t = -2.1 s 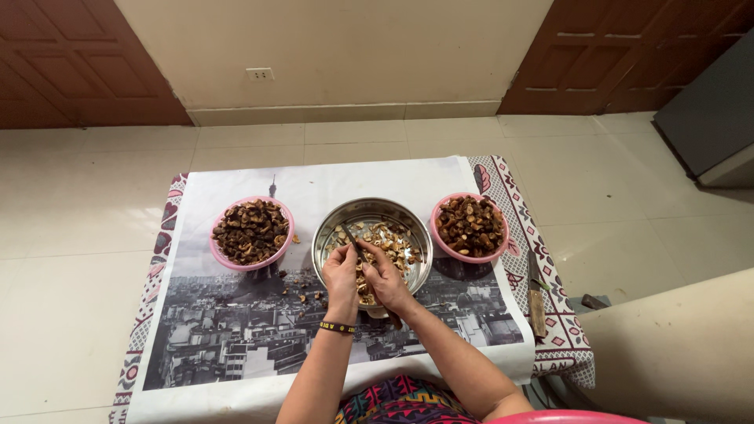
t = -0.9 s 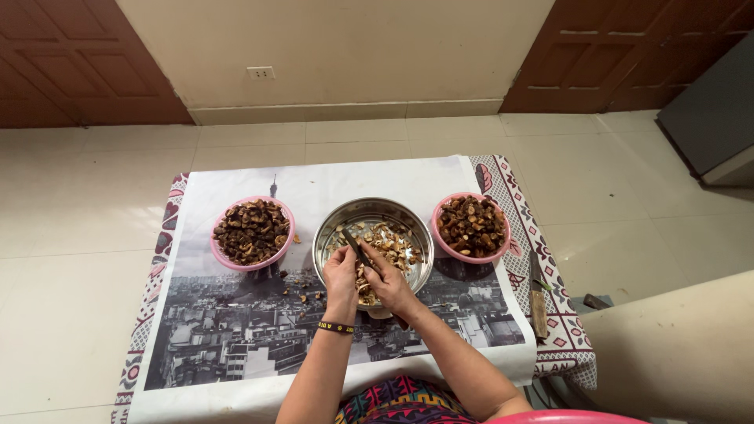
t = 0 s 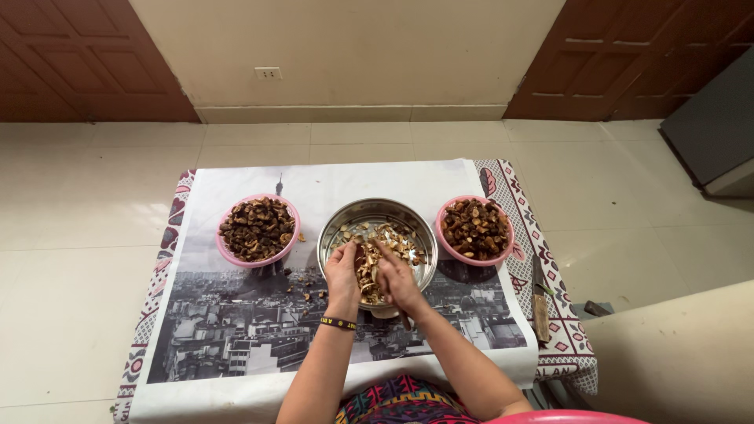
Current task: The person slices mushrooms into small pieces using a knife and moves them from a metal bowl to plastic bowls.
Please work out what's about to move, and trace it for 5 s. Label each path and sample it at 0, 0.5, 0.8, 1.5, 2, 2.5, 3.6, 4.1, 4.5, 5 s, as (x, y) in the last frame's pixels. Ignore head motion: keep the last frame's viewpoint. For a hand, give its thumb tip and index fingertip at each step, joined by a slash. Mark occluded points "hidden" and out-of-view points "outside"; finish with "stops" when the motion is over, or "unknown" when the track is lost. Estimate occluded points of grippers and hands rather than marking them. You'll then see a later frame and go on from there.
dark-bladed knife with wooden handle: (388, 277) (373, 271) (395, 272) (377, 276) (402, 276) (401, 279) (373, 275) (386, 273) stops
left hand: (349, 244)/(353, 245) (356, 246)/(360, 245) (348, 245)/(352, 246) (357, 247)/(361, 246) (350, 244)/(353, 245) (270, 232)/(271, 228) (350, 246)/(354, 242) (357, 246)/(363, 242) stops
right hand: (381, 262)/(375, 240) (369, 261)/(364, 242) (392, 252)/(385, 238) (375, 259)/(367, 245) (398, 253)/(395, 240) (396, 261)/(392, 246) (366, 274)/(366, 240) (386, 261)/(371, 248) (373, 274)/(371, 245) (378, 265)/(370, 247)

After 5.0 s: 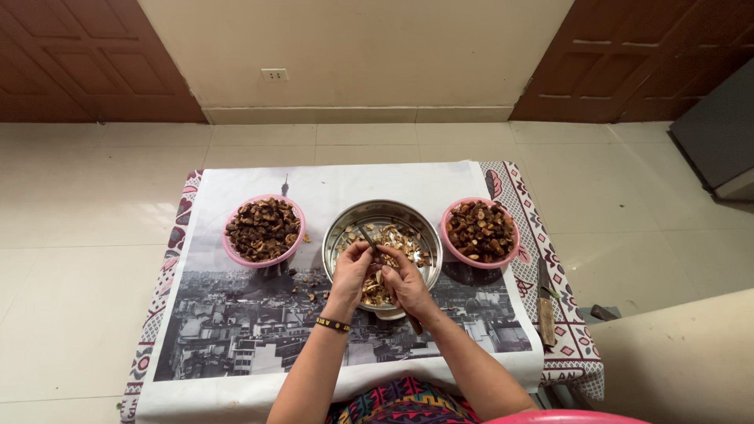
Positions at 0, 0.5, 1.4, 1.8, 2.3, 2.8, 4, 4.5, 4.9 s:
dark-bladed knife with wooden handle: (388, 276) (411, 274) (389, 277) (385, 274) (407, 279) (384, 269) (383, 272) stops
right hand: (385, 267)/(377, 248) (407, 253)/(397, 236) (386, 271)/(380, 244) (380, 274)/(377, 246) (401, 260)/(401, 237) (377, 266)/(379, 239) (380, 270)/(378, 243) (388, 260)/(375, 246) (381, 269)/(376, 240)

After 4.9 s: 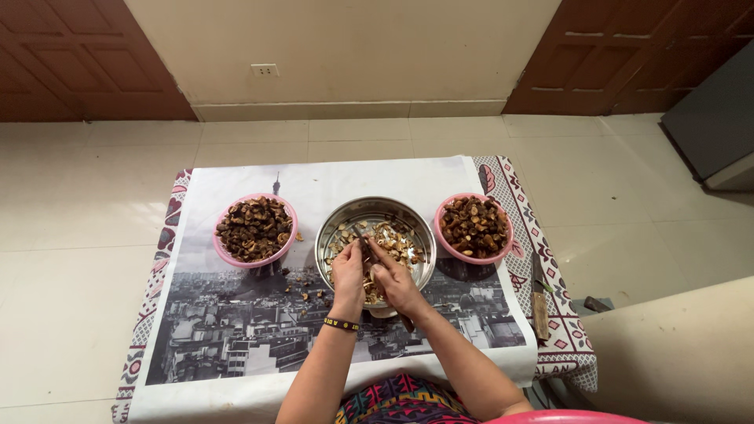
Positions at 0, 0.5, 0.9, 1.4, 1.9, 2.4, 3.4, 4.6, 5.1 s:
dark-bladed knife with wooden handle: (381, 273) (377, 274) (378, 270) (382, 274) (375, 265) (395, 268) (392, 264) (397, 264) (401, 259)
left hand: (356, 242)/(367, 241) (357, 245)/(368, 239) (361, 244)/(369, 241) (352, 237)/(362, 236) (359, 240)/(370, 239) (350, 238)/(360, 238) (364, 237)/(369, 235) (362, 244)/(363, 239) (238, 214)/(236, 205)
right hand: (376, 267)/(370, 238) (374, 269)/(369, 241) (374, 262)/(370, 240) (376, 260)/(369, 234) (371, 259)/(372, 242) (393, 251)/(386, 228) (389, 248)/(375, 234) (395, 248)/(385, 230) (399, 245)/(387, 244)

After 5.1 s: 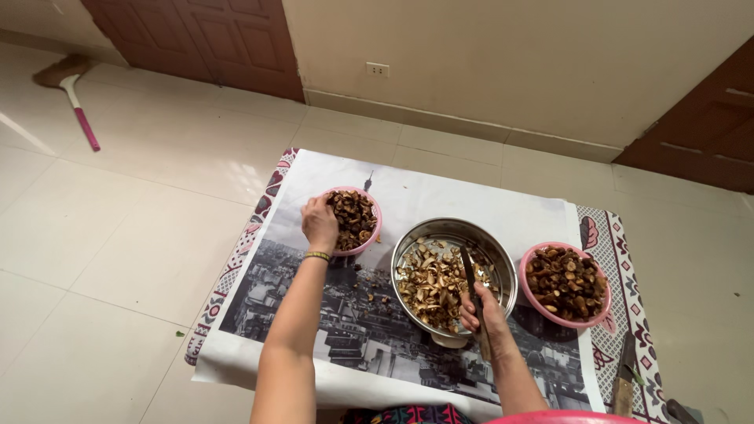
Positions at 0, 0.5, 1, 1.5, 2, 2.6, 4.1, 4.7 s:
dark-bladed knife with wooden handle: (476, 299) (475, 299) (428, 300) (434, 315) (443, 319) (478, 308) (471, 306) (447, 300)
small brown mushroom: hidden (335, 201) (408, 264) (418, 276) (413, 272) (457, 263) (434, 271) (433, 271)
left hand: (329, 207)/(329, 197) (336, 201)/(337, 197) (400, 263)/(405, 260) (413, 280)/(430, 270) (411, 266)/(419, 275) (461, 257)/(468, 262) (428, 271)/(433, 274) (431, 271)/(438, 274)
right hand: (478, 285)/(465, 279) (475, 285)/(461, 274) (429, 294)/(424, 264) (435, 303)/(424, 271) (441, 315)/(433, 281) (470, 297)/(473, 260) (470, 281)/(464, 263) (445, 289)/(440, 273)

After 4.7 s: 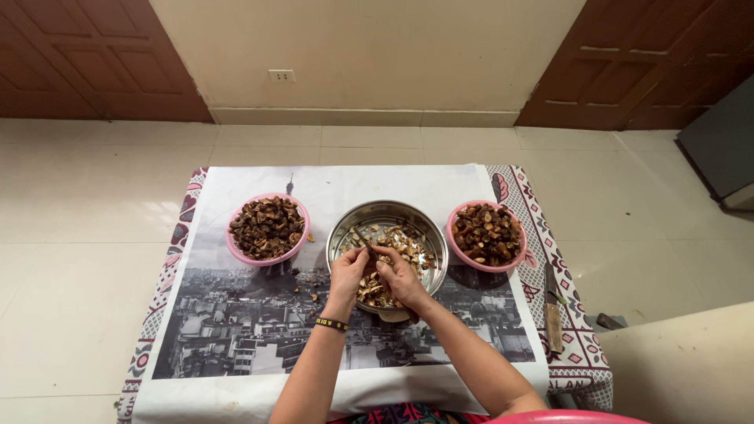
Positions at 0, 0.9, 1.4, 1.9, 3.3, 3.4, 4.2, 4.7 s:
dark-bladed knife with wooden handle: (384, 272) (393, 271) (398, 277) (408, 284) (401, 281) (396, 279) (408, 280) (396, 275)
small brown mushroom: (366, 250) (377, 250) (376, 255) stops
left hand: (365, 250)/(372, 251) (377, 252)/(383, 251) (378, 252)/(385, 253) (383, 255)/(386, 257) stops
right hand: (379, 262)/(372, 249) (388, 263)/(384, 250) (394, 273)/(390, 246) (398, 263)/(390, 255) (394, 276)/(394, 249) (391, 279)/(390, 251) (400, 272)/(403, 245) (391, 268)/(386, 253)

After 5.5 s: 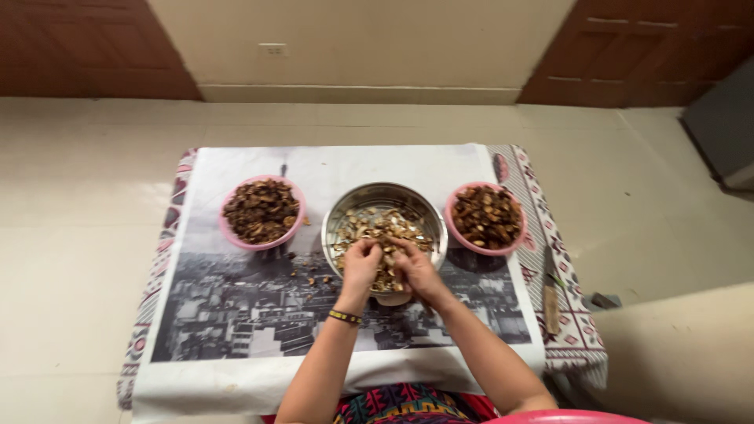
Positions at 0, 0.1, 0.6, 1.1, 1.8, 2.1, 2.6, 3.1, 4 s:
dark-bladed knife with wooden handle: (404, 270) (407, 268) (421, 268) (426, 266) (394, 268) (395, 268) (416, 271) (412, 270) (401, 265)
small brown mushroom: hidden hidden hidden (291, 210) (371, 238) (373, 243) (381, 239) stops
left hand: (378, 244)/(381, 243) (376, 243)/(379, 243) (345, 227)/(342, 228) (290, 210)/(291, 208) (374, 239)/(382, 237) (377, 241)/(380, 239) (379, 239)/(383, 238) (384, 241)/(386, 238) (378, 245)/(382, 241)
right hand: (395, 254)/(386, 240) (405, 251)/(396, 237) (417, 247)/(412, 234) (421, 250)/(415, 236) (390, 269)/(390, 236) (389, 269)/(395, 234) (414, 249)/(416, 226) (410, 258)/(395, 238) (394, 256)/(390, 237)

